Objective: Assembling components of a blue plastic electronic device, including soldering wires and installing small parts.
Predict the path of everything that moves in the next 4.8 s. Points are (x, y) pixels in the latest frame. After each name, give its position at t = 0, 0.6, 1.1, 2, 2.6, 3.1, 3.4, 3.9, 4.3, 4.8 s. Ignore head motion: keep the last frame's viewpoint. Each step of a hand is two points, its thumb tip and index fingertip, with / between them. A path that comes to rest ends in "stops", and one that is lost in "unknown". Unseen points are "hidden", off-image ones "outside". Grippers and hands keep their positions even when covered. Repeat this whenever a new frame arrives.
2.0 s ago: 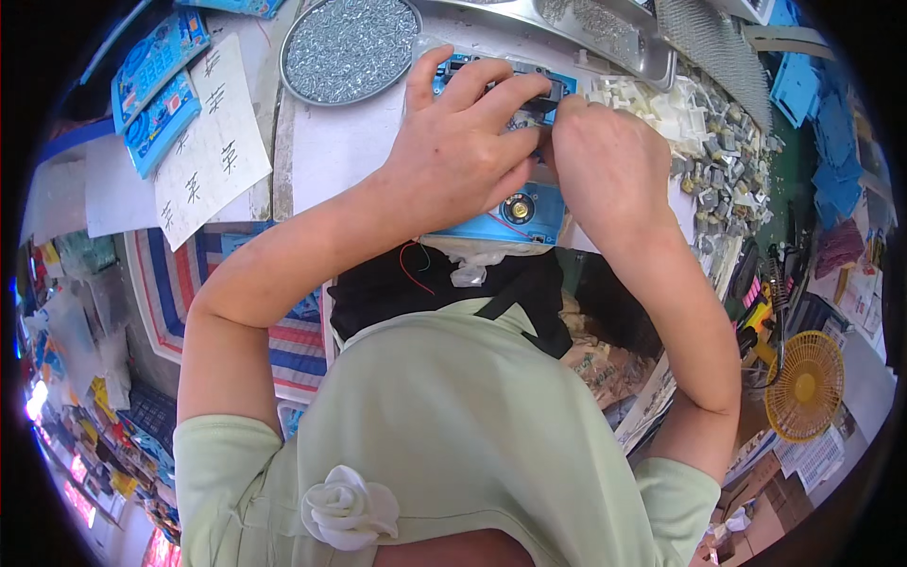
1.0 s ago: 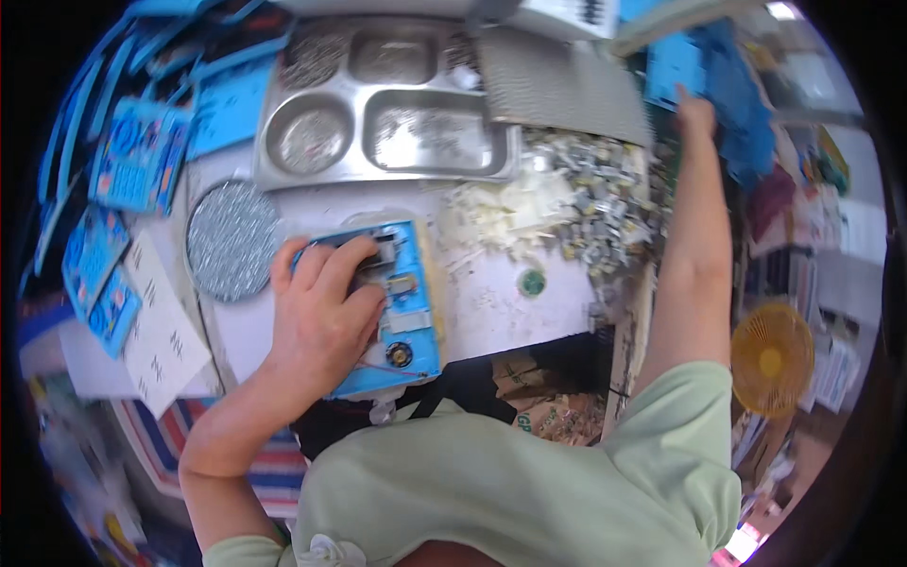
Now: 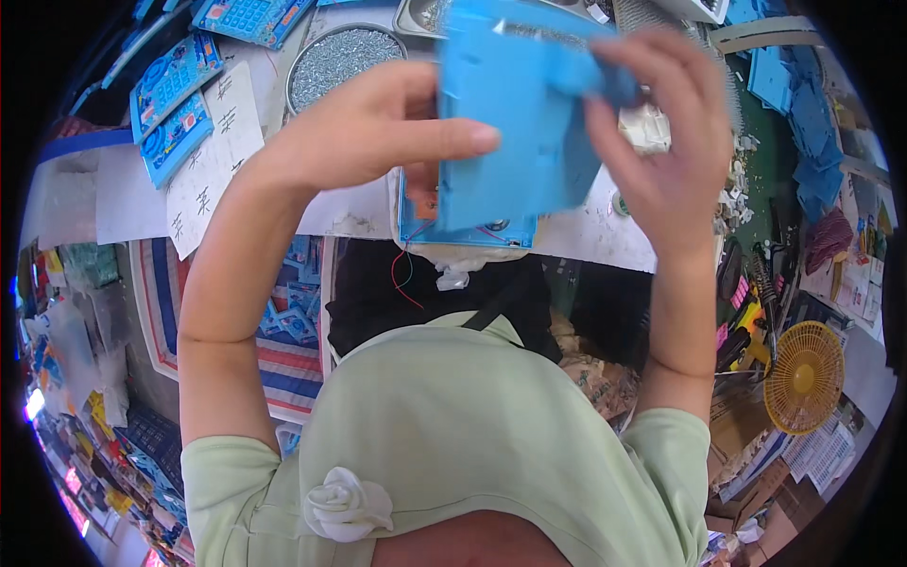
blue plastic back cover: (517, 120) (486, 153) (473, 157) (473, 167) stops
left hand: (480, 114)/(487, 114) (450, 155)/(435, 87) (431, 164)/(413, 106) (343, 85)/(334, 84) (342, 68)/(328, 76) (344, 67)/(327, 70) (363, 81)/(343, 91) (444, 108)/(416, 104) (453, 110)/(423, 104) (452, 107)/(423, 107)
right hand: (606, 95)/(631, 20) (532, 215)/(567, 165) (521, 229)/(536, 163) (417, 81)/(426, 70) (372, 33)/(385, 36) (550, 83)/(553, 89) (533, 98)/(538, 96) (543, 91)/(546, 82) (504, 53)/(507, 46) (397, 51)/(401, 47)

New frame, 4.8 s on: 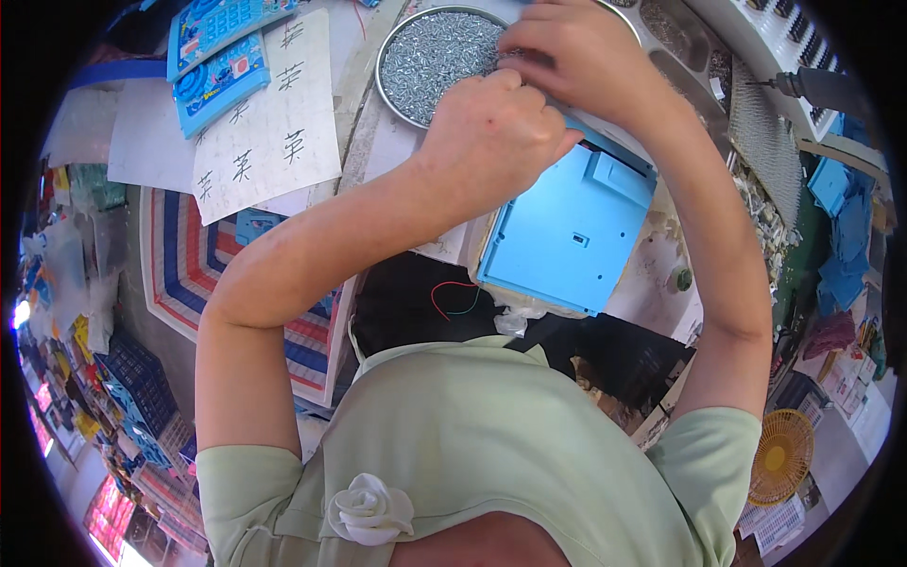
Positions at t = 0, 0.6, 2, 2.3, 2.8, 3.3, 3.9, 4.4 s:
gray electric screwdriver: (828, 91) (828, 91) (828, 91) (828, 91) (828, 91) (828, 91) (828, 91) (758, 82)
left hand: (560, 143)/(531, 134) (557, 143)/(525, 136) (452, 91)/(437, 78) (440, 85)/(426, 81) (449, 86)/(429, 85) (480, 175)/(451, 183) (462, 184)/(453, 173) (478, 197)/(475, 194)
right hand: (517, 59)/(521, 55) (527, 50)/(540, 41) (624, 247)/(636, 240) (630, 235)/(639, 228) (620, 275)/(634, 269) (603, 276)/(615, 265) (676, 263)/(694, 249) (724, 80)/(703, 20)

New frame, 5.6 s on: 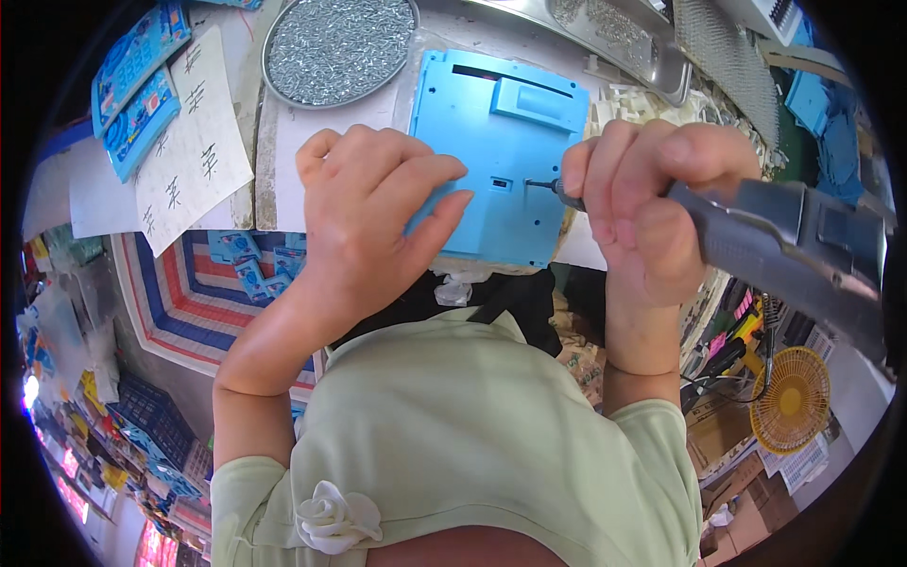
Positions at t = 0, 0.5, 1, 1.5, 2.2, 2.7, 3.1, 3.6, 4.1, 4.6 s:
gray electric screwdriver: (758, 241) (810, 327) outside (712, 15) (831, 189) (833, 302) (810, 294) (789, 328) (717, 392) (719, 387)
thin dark screwdriver bit: (540, 184) (530, 229) (426, 81) (417, 80) (470, 135) (439, 201) (397, 187) (558, 227) (550, 236) (542, 243)
left hand: (443, 200)/(459, 161) (508, 230)/(512, 216) (395, 147)/(375, 147) (406, 87)/(386, 97) (471, 155)/(438, 122) (459, 188)/(443, 186) (461, 195)/(463, 182) (353, 49)/(335, 36) (482, 195)/(486, 185) (486, 197)/(492, 186)
right hand: (672, 230)/(677, 118) (808, 422)/(856, 329) outside outside unknown

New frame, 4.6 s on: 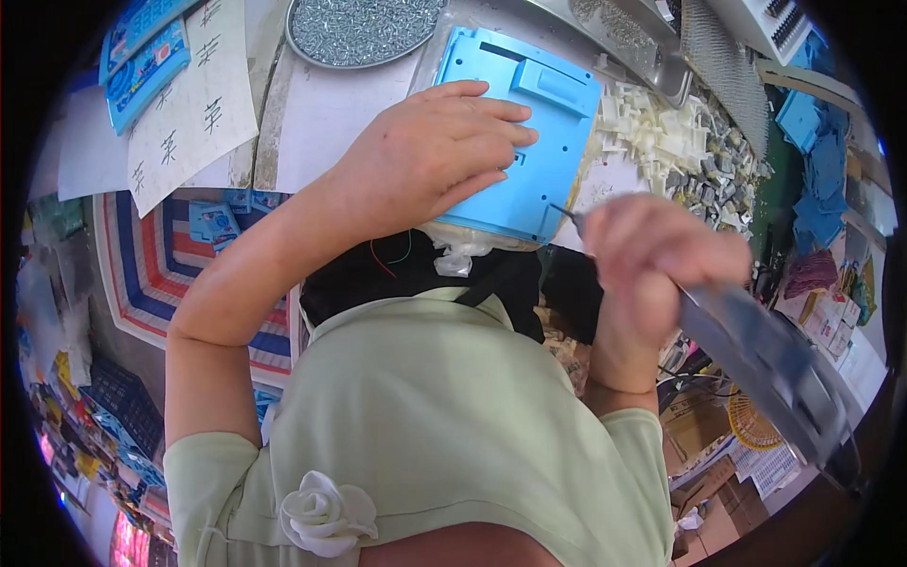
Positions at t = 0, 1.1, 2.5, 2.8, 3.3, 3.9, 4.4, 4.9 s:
gray electric screwdriver: (730, 340) (811, 160) (841, 177) (793, 89) outside (721, 2) outside (619, 97)
thin dark screwdriver bit: (563, 211) (627, 79) (567, 101) (453, 72) (428, 5) (443, 25) (388, 24) (328, 147)
left hand: (495, 176)/(503, 165) (489, 196)/(502, 182) (501, 167)/(513, 153) (482, 144)/(492, 127) (359, 37)/(357, 26) (390, 36)/(383, 34) (442, 99)/(445, 80) (371, 87)/(365, 65)
right hand: (614, 292)/(639, 279) (752, 108)/(751, 107) unknown

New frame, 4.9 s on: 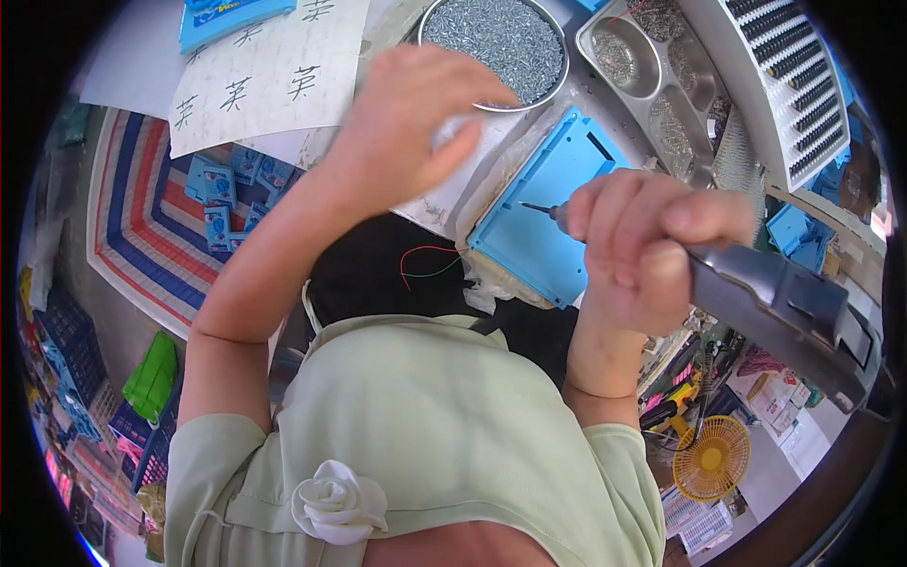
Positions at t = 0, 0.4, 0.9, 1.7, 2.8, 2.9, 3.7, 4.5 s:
gray electric screwdriver: (737, 291) (694, 300) (750, 352) (677, 368) (746, 316) (749, 312) (764, 388) (820, 284)
thin dark screwdriver bit: (537, 208) (542, 223) (548, 243) hidden (654, 256) (656, 254) (660, 322) (713, 263)
left hand: (491, 127)/(499, 107) (497, 70)/(475, 66) (496, 227)/(496, 213) (481, 271)/(544, 215) (558, 241)/(588, 236) (558, 242)/(588, 236) (609, 186)/(641, 171) (240, 218)/(236, 225)
right hand: (648, 269)/(686, 212) (514, 235)/(566, 209) (733, 380)/(758, 307) (553, 327)/(592, 274) (699, 259)/(718, 256) (699, 262)/(717, 258) (745, 347)/(761, 312) (786, 257)/(796, 208)

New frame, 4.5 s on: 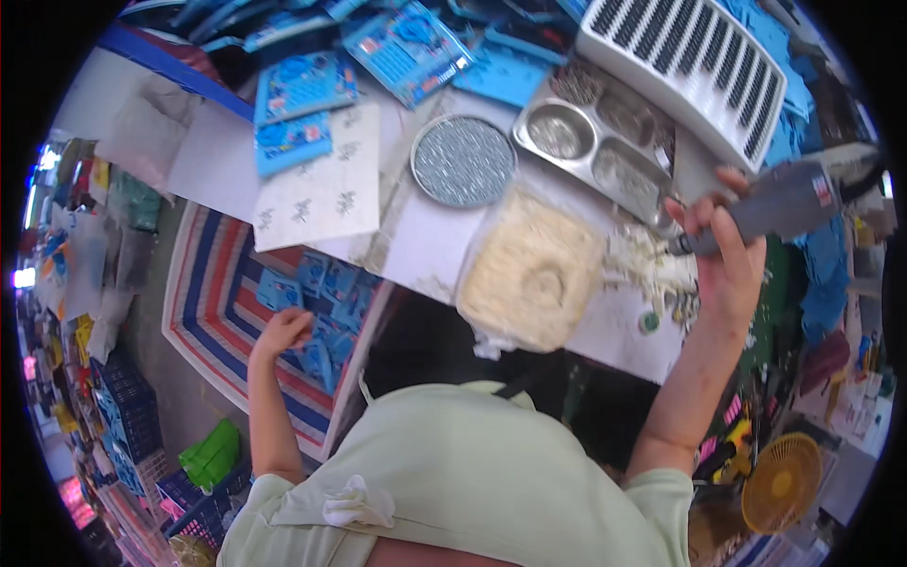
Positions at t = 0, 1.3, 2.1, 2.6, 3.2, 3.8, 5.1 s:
gray electric screwdriver: (765, 208) (724, 130) (715, 121) (720, 132) (716, 140) (753, 138) (809, 201)
thin dark screwdriver bit: (658, 254) (653, 220) (562, 294) (552, 286) (549, 276) (567, 262) (542, 260)
left hand: (299, 322)/(295, 329) (634, 219)/(641, 220) (553, 306)/(553, 314) (546, 305)/(531, 319) (537, 293)/(522, 311) (546, 276)/(531, 309) (538, 257)/(549, 266)
right hand: (713, 207)/(711, 164) (691, 178)/(686, 143) (614, 271)/(615, 227) (600, 266)/(620, 217) (599, 260)/(608, 218) (648, 217)/(656, 177) (593, 409)/(607, 407)

